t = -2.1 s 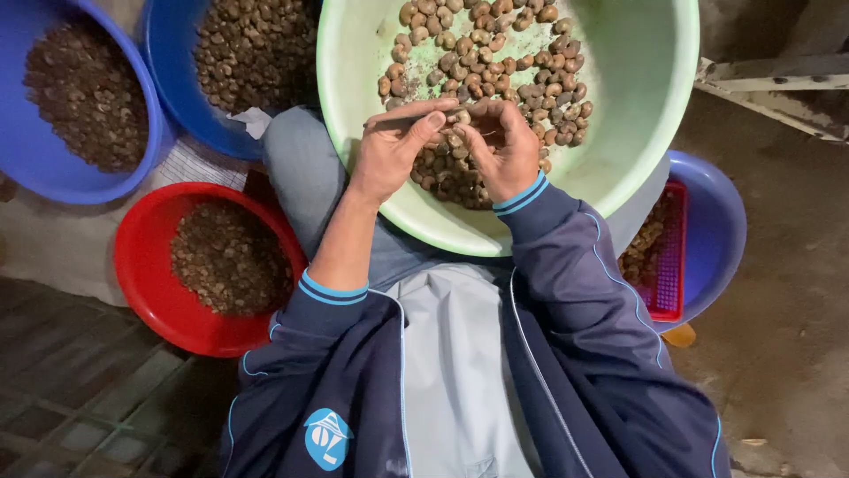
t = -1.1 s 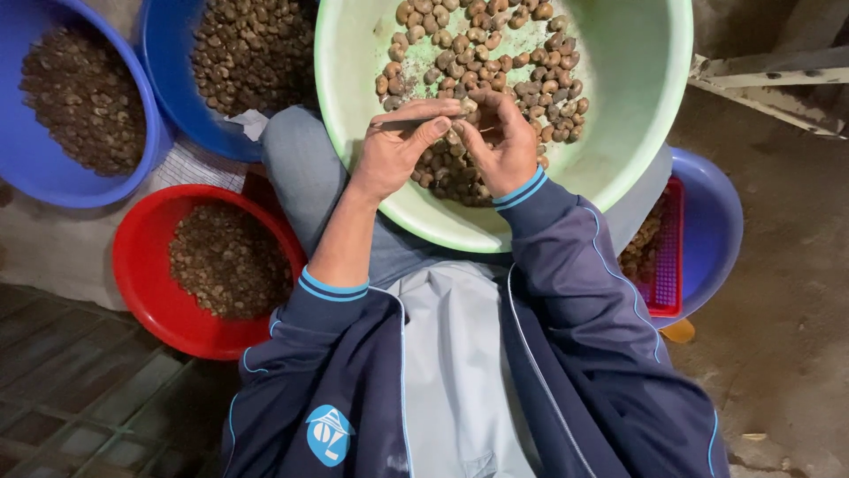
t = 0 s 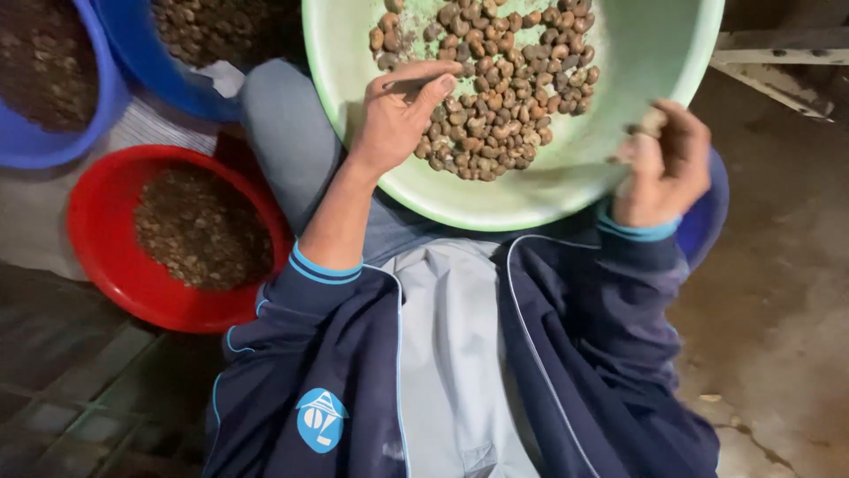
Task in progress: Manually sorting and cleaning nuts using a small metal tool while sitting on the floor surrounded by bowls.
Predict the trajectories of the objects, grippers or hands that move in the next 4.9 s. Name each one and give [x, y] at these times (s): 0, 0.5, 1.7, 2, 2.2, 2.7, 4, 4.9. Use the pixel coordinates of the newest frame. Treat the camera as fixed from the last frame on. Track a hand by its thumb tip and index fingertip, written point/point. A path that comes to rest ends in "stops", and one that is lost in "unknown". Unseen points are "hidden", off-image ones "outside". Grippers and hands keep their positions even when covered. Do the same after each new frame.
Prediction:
cashew nut: hidden hidden [469, 83] [475, 80] [475, 79] [476, 84] [641, 96] hidden
left hand: [449, 83]/[459, 68] [446, 82]/[452, 66] [446, 86]/[457, 69] [458, 89]/[468, 71] [462, 95]/[471, 77] [462, 96]/[472, 81] [442, 79]/[448, 61] [432, 77]/[440, 63]
right hand: [644, 138]/[659, 104] [642, 207]/[671, 195] [479, 91]/[478, 79] [477, 91]/[485, 57] [475, 93]/[486, 68] [471, 94]/[488, 78] [647, 104]/[648, 91] [614, 109]/[615, 92]

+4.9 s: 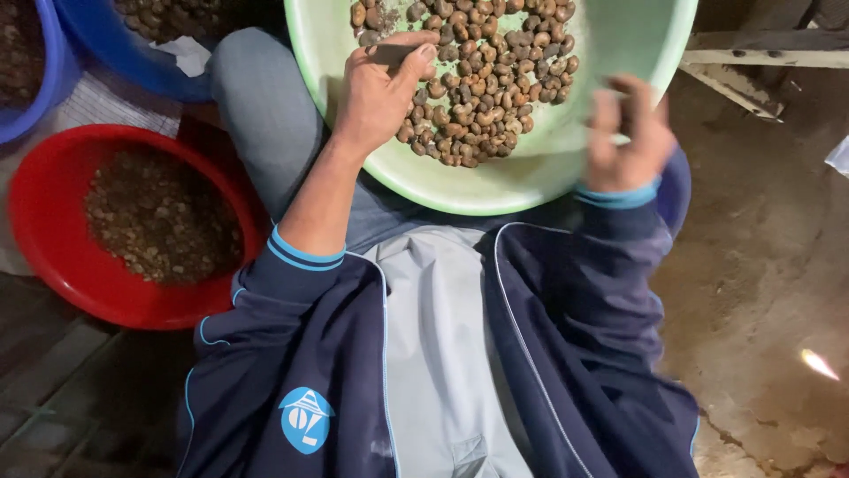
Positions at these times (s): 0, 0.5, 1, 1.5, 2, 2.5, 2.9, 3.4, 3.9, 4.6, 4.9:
small metal blade: [395, 53] [384, 52] [405, 64] [404, 64] [404, 68] [409, 71] [403, 65] [406, 64] [403, 65] [390, 55] [383, 54]
cashew nut: hidden hidden [460, 57] [464, 57] [461, 67] [463, 67] [466, 61] [467, 59] [465, 59] [514, 65] [699, 142]
left hand: [426, 54]/[434, 40] [416, 47]/[422, 27] [441, 62]/[451, 44] [444, 64]/[454, 48] [447, 72]/[459, 57] [452, 75]/[462, 59] [445, 64]/[455, 46] [446, 65]/[456, 47] [445, 66]/[455, 45] [431, 53]/[439, 34] [424, 52]/[431, 37]
right hand: [606, 97]/[609, 80] [436, 79]/[435, 66] [467, 64]/[456, 49] [458, 71]/[466, 42] [447, 79]/[475, 53] [450, 77]/[478, 54] [457, 73]/[477, 45] [469, 66]/[476, 57] [464, 74]/[481, 50] [517, 72]/[531, 63] [701, 147]/[708, 151]

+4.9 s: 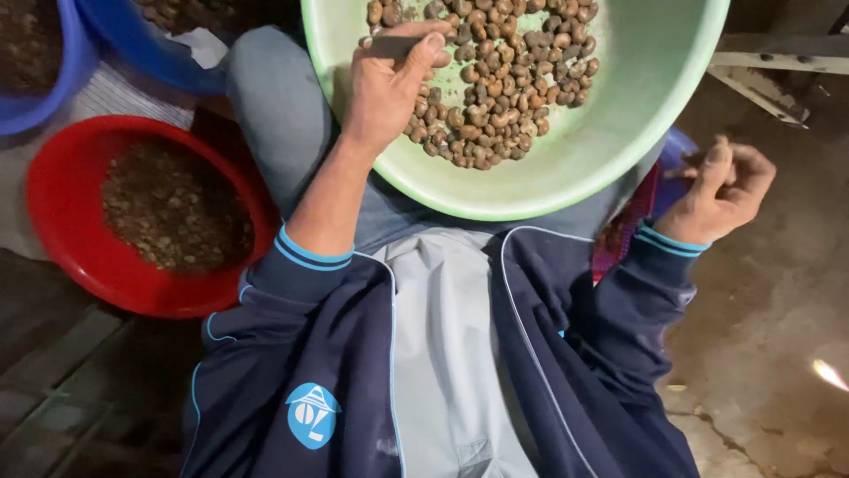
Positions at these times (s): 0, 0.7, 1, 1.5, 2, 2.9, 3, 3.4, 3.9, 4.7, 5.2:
small metal blade: [395, 46] [394, 42] [370, 41] [367, 38] [388, 36] [426, 57] [429, 64] [423, 64] stops
cashew nut: hidden hidden hidden hidden [429, 84] [483, 49] [483, 53] stops
left hand: [437, 45]/[445, 30] [429, 42]/[436, 21] [407, 27]/outside [403, 23]/outside [426, 23]/outside [464, 56]/[474, 35] [470, 68]/[482, 47] [465, 66]/[477, 44] [465, 64]/[478, 46] [458, 59]/[471, 35] [464, 64]/[474, 42]
right hand: [722, 148]/[729, 151] [670, 136]/[680, 123] [425, 106]/[418, 96] [409, 109]/[401, 78] [436, 100]/[424, 77] [477, 66]/[476, 25] [480, 70]/[476, 25] [481, 75]/[472, 29] [481, 71]/[481, 38] [478, 66]/[484, 43] [470, 68]/[483, 47]

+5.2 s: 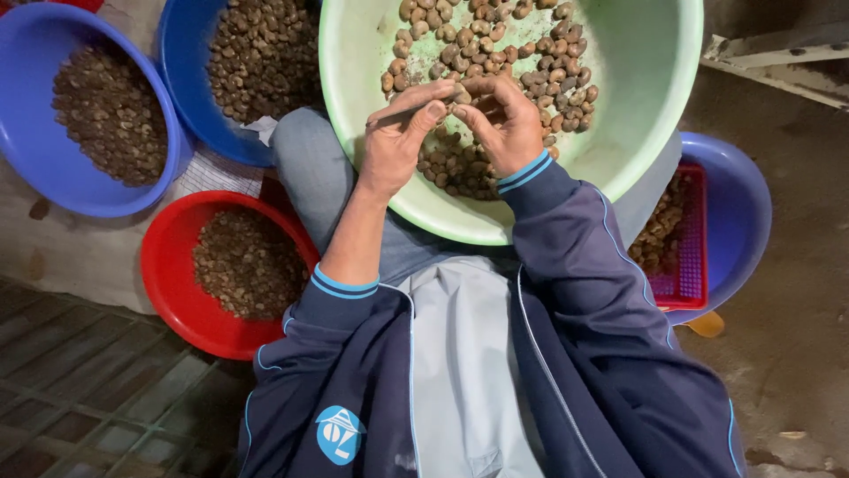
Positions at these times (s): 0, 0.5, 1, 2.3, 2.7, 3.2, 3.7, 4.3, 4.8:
small metal blade: [405, 116] [405, 116] [404, 115] [410, 115] [380, 99] [385, 100] [373, 100] [357, 103] [382, 111]
cashew nut: [459, 97] [459, 95] [462, 100] [461, 101] [662, 128] hidden hidden hidden hidden
left hand: [443, 110]/[449, 90] [442, 113]/[451, 91] [439, 108]/[448, 89] [445, 115]/[453, 95] [411, 93]/[419, 78] [412, 97]/[420, 84] [397, 90]/[399, 71] [386, 88]/[387, 68] [408, 102]/[419, 85]
right hand: [456, 110]/[464, 91] [456, 113]/[464, 82] [464, 115]/[471, 88] [456, 116]/[468, 91] [654, 134]/[667, 118] [655, 194]/[672, 193] [485, 121]/[481, 100] [418, 121]/[417, 115] [456, 88]/[456, 62]

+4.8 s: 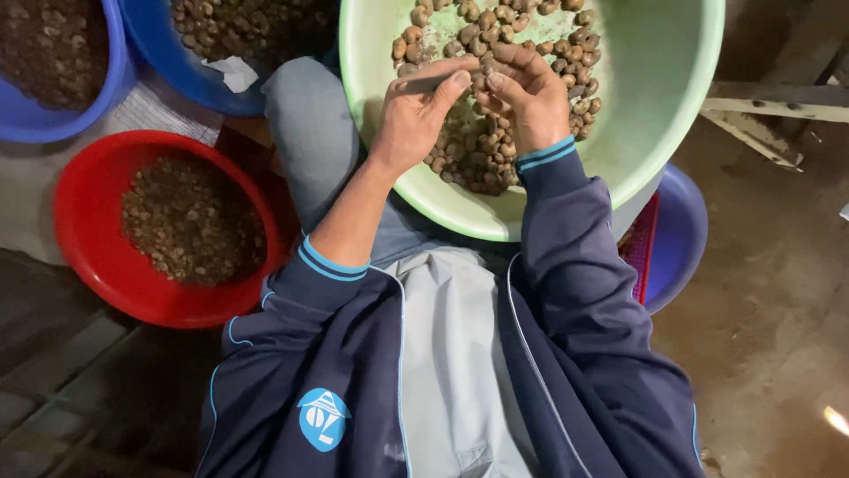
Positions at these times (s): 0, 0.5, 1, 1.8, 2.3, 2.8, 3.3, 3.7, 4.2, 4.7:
cashew nut: [488, 69] [485, 81] [483, 78] [483, 74] [489, 75] [722, 160] hidden hidden hidden hidden
left hand: [463, 80]/[474, 65] [471, 87]/[483, 73] [467, 83]/[477, 67] [469, 86]/[479, 71] [468, 84]/[477, 63] [453, 69]/[462, 51] [459, 75]/[469, 56] [452, 78]/[462, 62] [463, 86]/[472, 72] [473, 90]/[485, 77]
right hand: [497, 78]/[501, 51] [487, 90]/[492, 62] [488, 91]/[489, 64] [493, 85]/[479, 87] [505, 83]/[488, 87] [711, 175]/[715, 162] [692, 198]/[722, 185] [517, 143]/[525, 126] [513, 140]/[522, 121] [497, 89]/[492, 66]

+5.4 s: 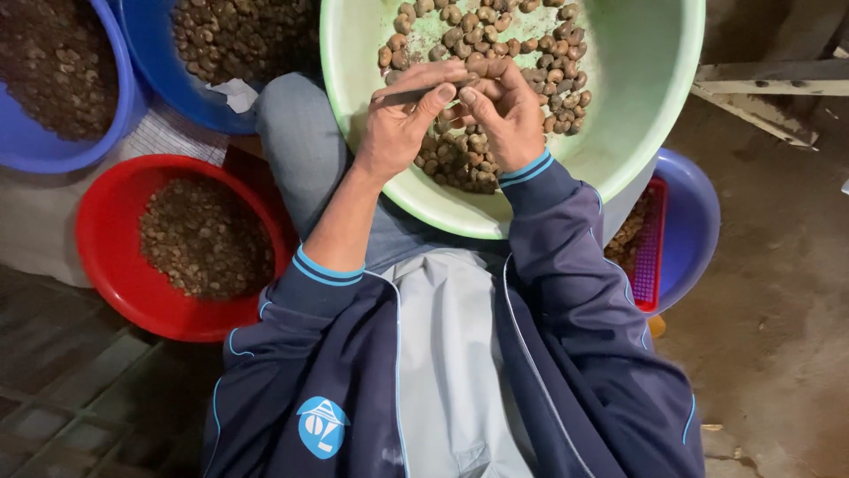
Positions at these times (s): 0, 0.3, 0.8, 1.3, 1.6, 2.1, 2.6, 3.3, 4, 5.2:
cashew nut: [468, 82] [470, 83] [473, 83] [471, 87] [469, 81] [470, 80] [669, 140] hidden hidden hidden
right hand: [468, 95]/[473, 70] [471, 98]/[479, 69] [472, 97]/[483, 67] [469, 94]/[472, 78] [479, 94]/[466, 84] [485, 93]/[469, 86] [675, 149]/[679, 130] [687, 161]/[695, 145] [477, 121]/[483, 104] [461, 106]/[484, 84]

